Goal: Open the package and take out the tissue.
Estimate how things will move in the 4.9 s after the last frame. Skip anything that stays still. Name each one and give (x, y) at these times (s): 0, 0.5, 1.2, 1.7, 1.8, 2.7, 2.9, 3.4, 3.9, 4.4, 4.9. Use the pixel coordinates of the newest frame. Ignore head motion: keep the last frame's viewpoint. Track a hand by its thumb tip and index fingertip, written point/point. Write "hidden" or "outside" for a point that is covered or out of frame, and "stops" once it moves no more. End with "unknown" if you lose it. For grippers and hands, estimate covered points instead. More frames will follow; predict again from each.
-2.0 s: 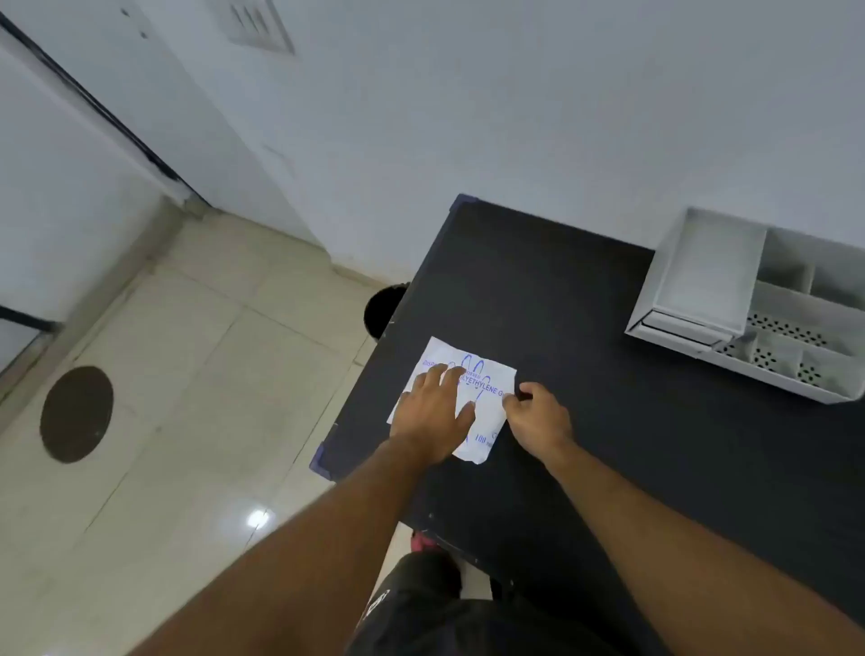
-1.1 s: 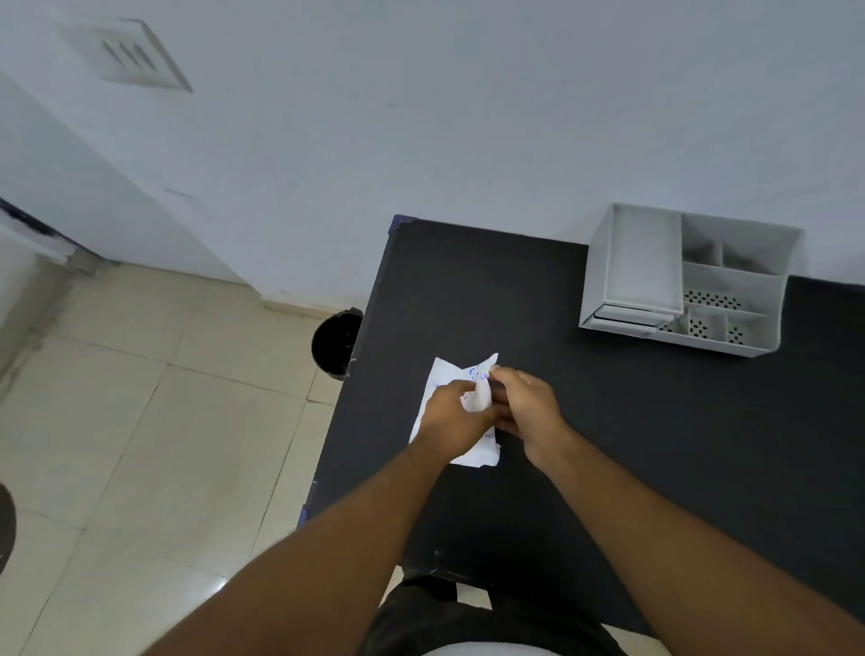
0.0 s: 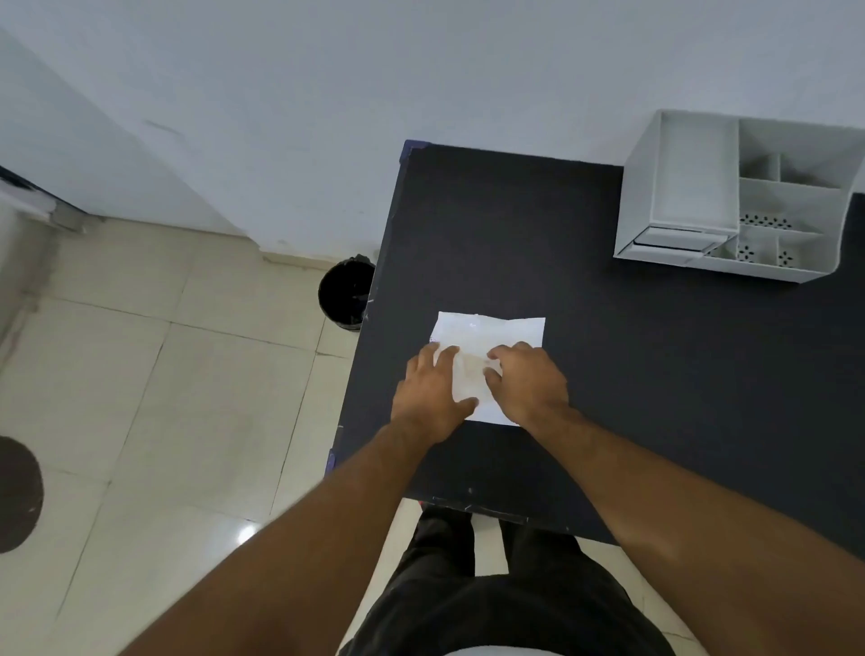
white plastic package with blue print: (484, 363) (484, 363) (482, 361) (489, 325) (486, 318) (490, 335) (489, 330) (487, 328) (499, 290) (495, 279) (496, 283)
left hand: (475, 394)/(451, 343) (473, 396)/(452, 346) (451, 364)/(432, 336) (458, 331)/(460, 325) (467, 318)/(474, 313) (430, 325)/(418, 317) (438, 334)/(405, 313) (438, 322)/(430, 335) (485, 247)/(486, 250) (470, 245)/(479, 250) (468, 255)/(490, 256)
right hand: (487, 361)/(493, 347) (489, 356)/(498, 360) (483, 341)/(481, 343) (456, 381)/(480, 335) (473, 361)/(485, 326) (531, 355)/(526, 352) (528, 357)/(524, 355) (530, 364)/(526, 364) (551, 342)/(549, 343) (547, 338)/(545, 337) (542, 315)/(535, 327)

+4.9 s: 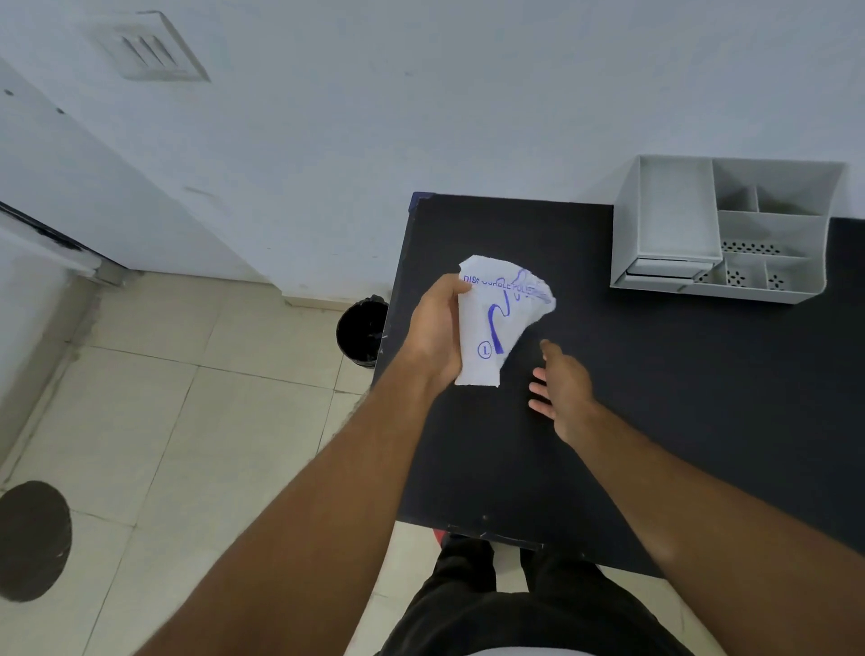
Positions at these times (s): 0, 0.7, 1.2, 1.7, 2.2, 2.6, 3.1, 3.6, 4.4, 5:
white plastic package with blue print: (496, 314) (474, 349) (468, 346) (469, 336) (472, 334) (472, 333) (476, 327) (477, 314) (476, 311) (462, 340)
left hand: (469, 291)/(490, 290) (416, 331)/(399, 319) (492, 385)/(493, 352) (510, 373)/(501, 358) (514, 371)/(506, 363) (517, 396)/(506, 366) (520, 369)/(512, 409) (496, 365)/(498, 373) (502, 359)/(496, 341) (511, 367)/(504, 332)
right hand: (543, 342)/(538, 355) (564, 356)/(553, 371) (553, 361)/(545, 368) (533, 370)/(530, 359) (535, 358)/(535, 355) (541, 349)/(536, 346) (538, 352)/(527, 349) (526, 358)/(522, 352) (544, 360)/(546, 352) (561, 357)/(558, 346)

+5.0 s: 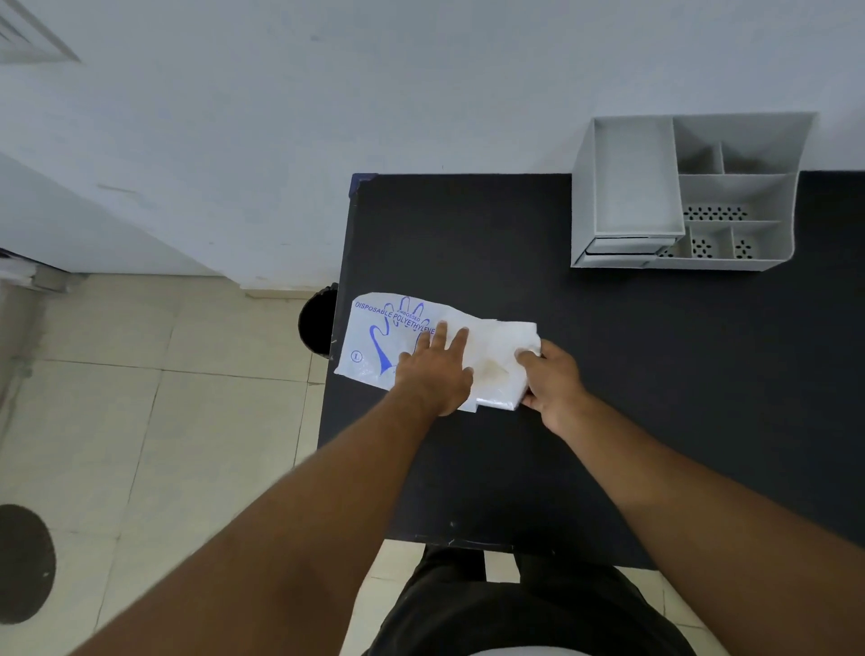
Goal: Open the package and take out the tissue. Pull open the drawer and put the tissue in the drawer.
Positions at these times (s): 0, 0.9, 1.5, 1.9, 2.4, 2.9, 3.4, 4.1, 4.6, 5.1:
folded white tissue: (503, 363) (513, 358) (534, 360) (545, 361) (561, 341) (599, 305) (557, 284) (537, 250) (544, 274) (546, 300)
small grey plastic drawer: (630, 246) (630, 246) (630, 246) (630, 246) (630, 246) (630, 246) (630, 246) (629, 246) (634, 271) (638, 302)
left hand: (468, 366)/(460, 326) (459, 367)/(456, 325) (456, 377)/(455, 328) (453, 383)/(455, 330) (490, 326)/(498, 339) (542, 298)/(551, 340) (551, 287)/(539, 283) (530, 255)/(524, 246) (535, 280)/(530, 265) (535, 305)/(532, 288)
right hand: (520, 353)/(515, 341) (529, 363)/(533, 350) (558, 357)/(560, 342) (573, 361)/(574, 344) (590, 346)/(591, 324) (605, 337)/(602, 320) (590, 333)/(586, 313) (636, 251)/(628, 251) (645, 288)/(630, 304) (647, 352)/(632, 362)

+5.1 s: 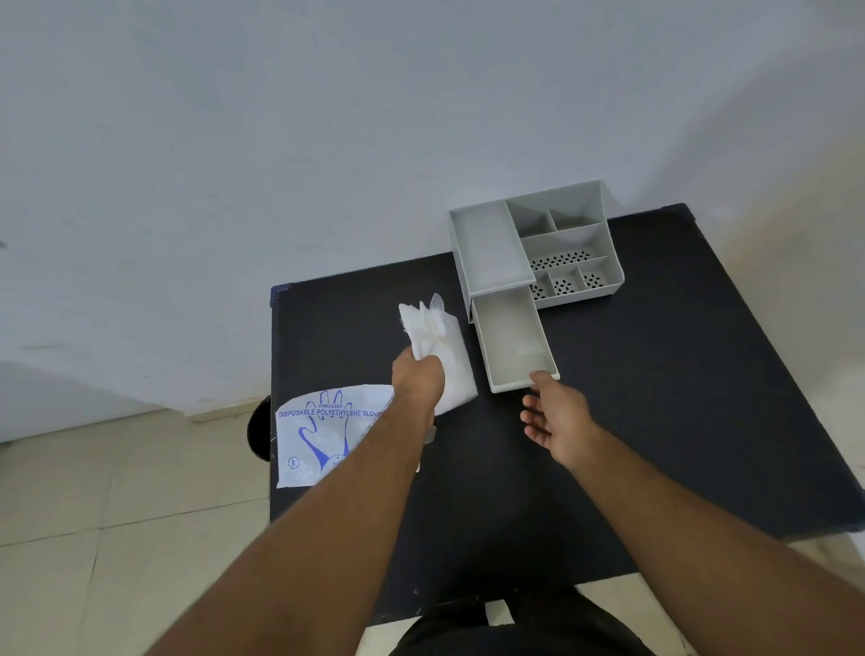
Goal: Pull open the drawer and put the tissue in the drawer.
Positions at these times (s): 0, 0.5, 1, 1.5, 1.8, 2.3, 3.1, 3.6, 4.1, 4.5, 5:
folded white tissue: (442, 354) (447, 352) (443, 351) (454, 336) (484, 349) (507, 348) (508, 352) (504, 342) (503, 337) (503, 333) (502, 326)
small grey plastic drawer: (514, 339) (515, 341) (513, 341) (524, 317) stops
left hand: (432, 361)/(430, 347) (434, 358)/(432, 343) (431, 356)/(428, 343) (438, 341)/(436, 334) (473, 338)/(470, 339) (490, 328)/(479, 321) (490, 332)/(497, 316) (477, 329)/(485, 333) (494, 309)/(486, 340) (498, 330)/(487, 334) (491, 345)/(476, 347)
right hand: (531, 377)/(524, 389) (533, 387)/(526, 391) (531, 389)/(525, 392) (523, 335)/(520, 342) (510, 326)/(509, 320) (521, 319)/(531, 299) (512, 331)/(516, 314) (516, 325)/(527, 306) (521, 317)/(530, 305) (520, 318)/(523, 315) (513, 346)/(536, 331)

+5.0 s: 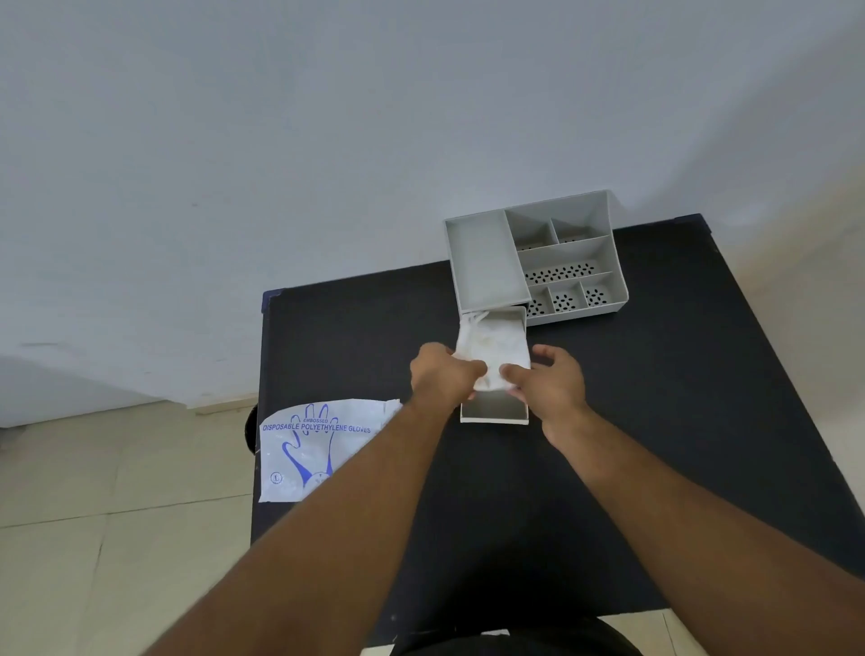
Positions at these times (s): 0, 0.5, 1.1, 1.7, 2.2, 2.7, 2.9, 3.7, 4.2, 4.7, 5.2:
folded white tissue: (492, 349) (501, 348) (498, 346) (490, 355) (492, 351) (486, 348) (483, 347) (482, 340) (485, 336) stops
small grey plastic drawer: (495, 381) (495, 381) (495, 381) (493, 359) (491, 348) (485, 345) (486, 343) (485, 339) (487, 335) stops
left hand: (479, 369)/(464, 370) (485, 351)/(498, 366) (499, 380)/(490, 368) (481, 376)/(479, 386) (483, 378)/(473, 379) (483, 376)/(468, 374) (484, 378)/(470, 374) (482, 377)/(473, 378) (484, 378)/(468, 370) (487, 378)/(465, 369) (486, 368)/(467, 365)
right hand: (503, 371)/(529, 354) (514, 373)/(520, 342) (507, 375)/(517, 358) (508, 368)/(515, 348) (509, 363)/(514, 350) (504, 365)/(480, 335) (495, 371)/(478, 316) (488, 367)/(486, 314) (485, 368)/(489, 330) (487, 371)/(483, 341) (486, 367)/(491, 352)

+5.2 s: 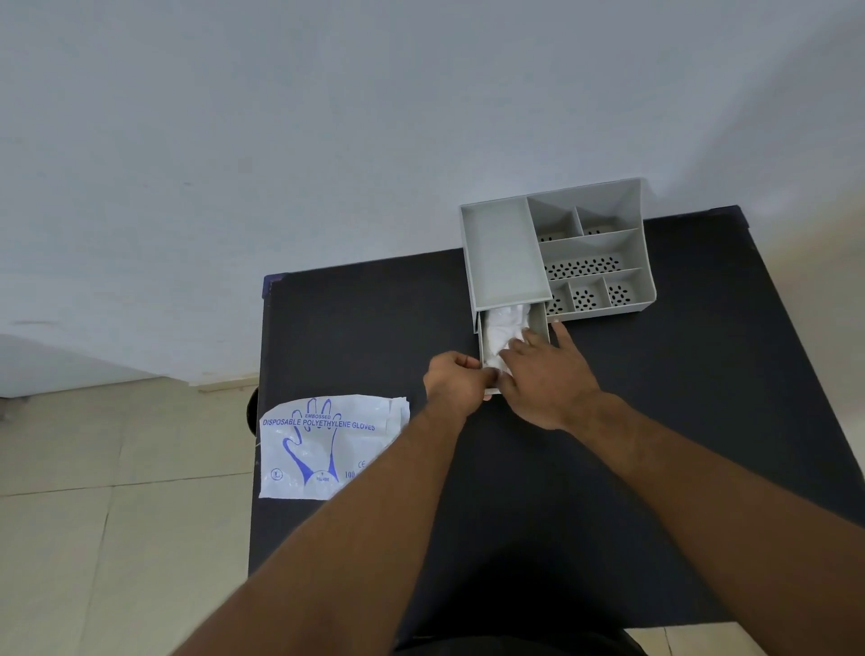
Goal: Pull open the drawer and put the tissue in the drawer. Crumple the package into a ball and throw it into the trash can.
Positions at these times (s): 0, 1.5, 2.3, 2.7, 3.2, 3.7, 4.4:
small grey plastic drawer: (515, 348) (513, 329) (510, 325) (507, 320) (509, 312) stops
left hand: (500, 371)/(480, 367) (487, 357)/(498, 333) (493, 354)/(495, 322) (483, 345)/(492, 316) (483, 327)/(482, 319) (472, 322)/(480, 307) (418, 424)/(393, 384)
right hand: (501, 371)/(506, 353) (526, 358)/(514, 339) (523, 357)/(519, 336) (526, 329)/(517, 292) (530, 311)/(521, 297) (523, 309)/(523, 300) (428, 426)/(429, 370)

